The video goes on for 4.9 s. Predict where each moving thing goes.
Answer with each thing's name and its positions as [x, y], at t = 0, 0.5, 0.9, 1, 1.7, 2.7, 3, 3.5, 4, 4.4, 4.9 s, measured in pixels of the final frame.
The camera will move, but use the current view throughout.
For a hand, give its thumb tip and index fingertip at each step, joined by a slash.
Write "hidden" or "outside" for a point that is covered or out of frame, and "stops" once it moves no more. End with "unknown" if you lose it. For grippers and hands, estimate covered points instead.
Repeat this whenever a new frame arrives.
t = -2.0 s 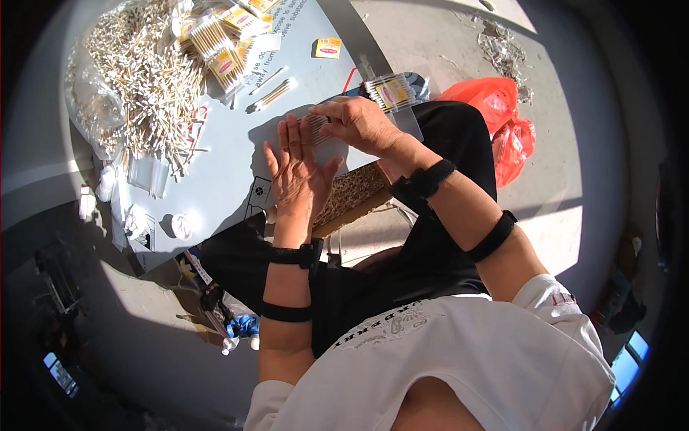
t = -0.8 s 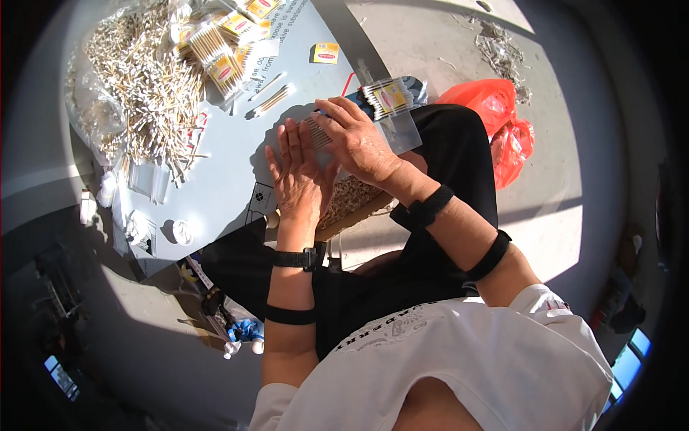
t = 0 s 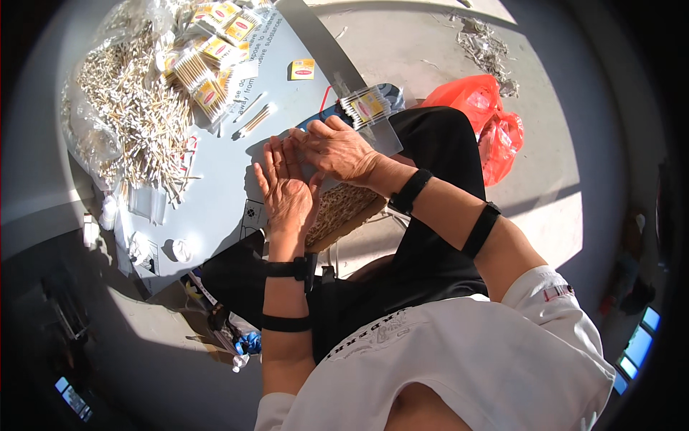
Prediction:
bunch of cotton swabs: [303, 150] [320, 130] [326, 127] [328, 126] [339, 120] [337, 119] [340, 118] [339, 118] [343, 116] [346, 114] [350, 112]
left hand: [321, 171]/[285, 139] [339, 156]/[305, 123] unknown
right hand: [317, 165]/[304, 143] [378, 74]/[380, 71] [362, 81]/[364, 86] [362, 82]/[364, 87] [361, 82]/[361, 88] [371, 83]/[371, 97] [370, 85]/[369, 95] [369, 87]/[369, 96] [371, 86]/[370, 97] stops

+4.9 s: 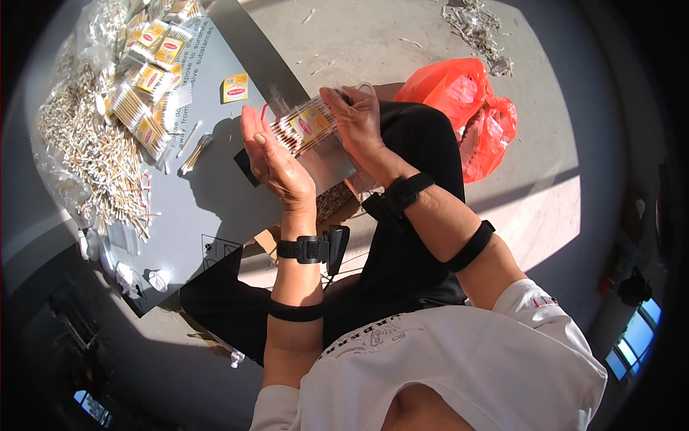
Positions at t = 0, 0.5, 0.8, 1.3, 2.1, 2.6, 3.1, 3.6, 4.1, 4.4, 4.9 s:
clear swab packet with yellow label: [310, 122] [310, 121] [312, 120] [311, 122] [311, 123] [315, 119] [318, 117] [326, 115] [315, 122] [311, 122] [303, 126]
left hand: [256, 136]/[245, 109] [258, 133]/[251, 106] [254, 133]/[253, 108] [253, 133]/[252, 110] [268, 146]/[253, 125] [334, 164]/[281, 136] [342, 162]/[286, 134] [341, 147]/[302, 104] [337, 152]/[293, 108] unknown
right hand: [321, 91]/[325, 107] [323, 88]/[331, 112] [323, 88]/[332, 113] [324, 88]/[331, 114] [325, 88]/[326, 113] [330, 87]/[329, 107] [333, 86]/[335, 104] [354, 85]/[342, 100] [333, 110]/[334, 120] [327, 109]/[328, 118] [315, 117]/[315, 116]

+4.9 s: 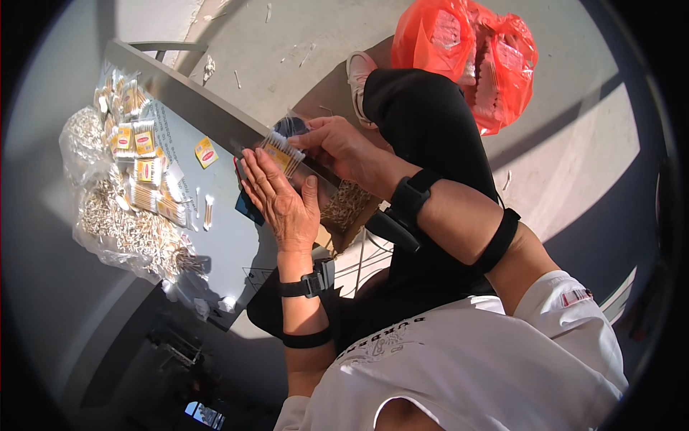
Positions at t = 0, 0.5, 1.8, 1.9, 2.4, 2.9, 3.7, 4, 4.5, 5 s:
right hand: [289, 139]/[290, 136] [294, 141]/[301, 141] [272, 127]/[275, 134] [271, 127]/[275, 134] [280, 127]/[281, 95] [305, 161]/[271, 147] [303, 173]/[266, 152] [289, 113]/[285, 77] [290, 143]/[291, 134] [293, 153]/[292, 141]

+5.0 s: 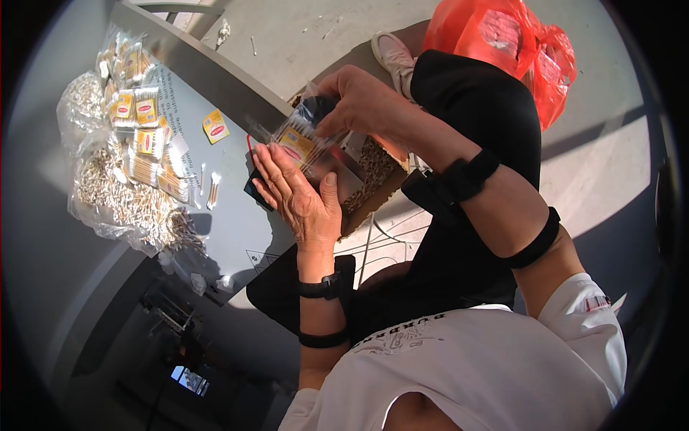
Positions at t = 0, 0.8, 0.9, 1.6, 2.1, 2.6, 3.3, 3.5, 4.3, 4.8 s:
right hand: [316, 135]/[316, 121] [294, 112]/[298, 116] [294, 113]/[299, 117] [304, 122]/[306, 118] [300, 135]/[310, 133] [288, 129]/[302, 124] [302, 139]/[310, 140] [302, 120]/[305, 129] [295, 127]/[296, 126] [285, 115]/[290, 119]

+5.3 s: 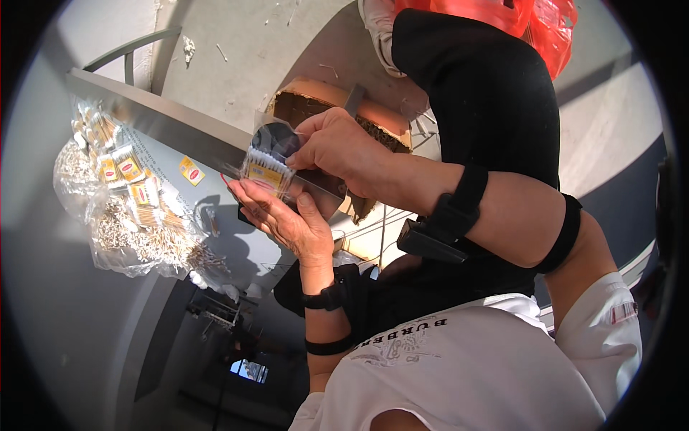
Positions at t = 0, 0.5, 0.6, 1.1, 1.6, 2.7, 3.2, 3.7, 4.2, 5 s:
right hand: [288, 159]/[286, 158] [274, 160]/[275, 156] [273, 160]/[274, 155] [250, 152]/[259, 145] [252, 156]/[257, 147] [252, 147]/[259, 151] [259, 140]/[264, 146] [279, 152]/[286, 162] [285, 153]/[287, 159] [253, 136]/[259, 143]

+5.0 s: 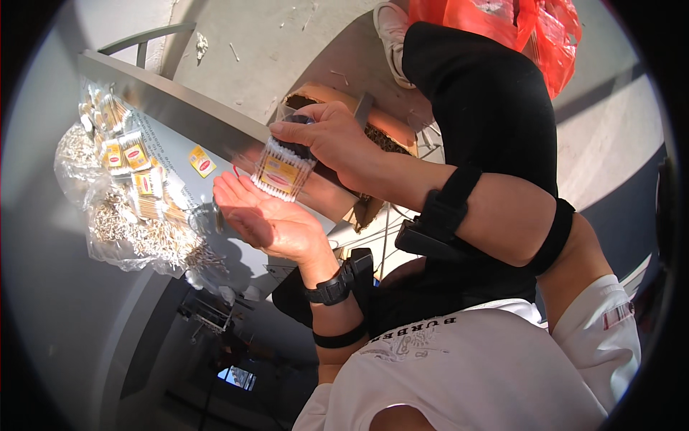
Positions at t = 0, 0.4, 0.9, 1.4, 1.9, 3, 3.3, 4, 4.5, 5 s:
clear swab packet with yellow label: [283, 168] [283, 168] [282, 167] [282, 168] [280, 169] [278, 170] [278, 168] [286, 154] [288, 160] [289, 148]
right hand: [272, 129]/[276, 137] [267, 131]/[274, 138] [271, 139]/[274, 145] [288, 148]/[288, 148] [306, 159]/[312, 163] [293, 159]/[296, 177] [293, 161]/[294, 175] [293, 169]/[299, 164] [276, 149]/[284, 146] [301, 166]/[313, 152]

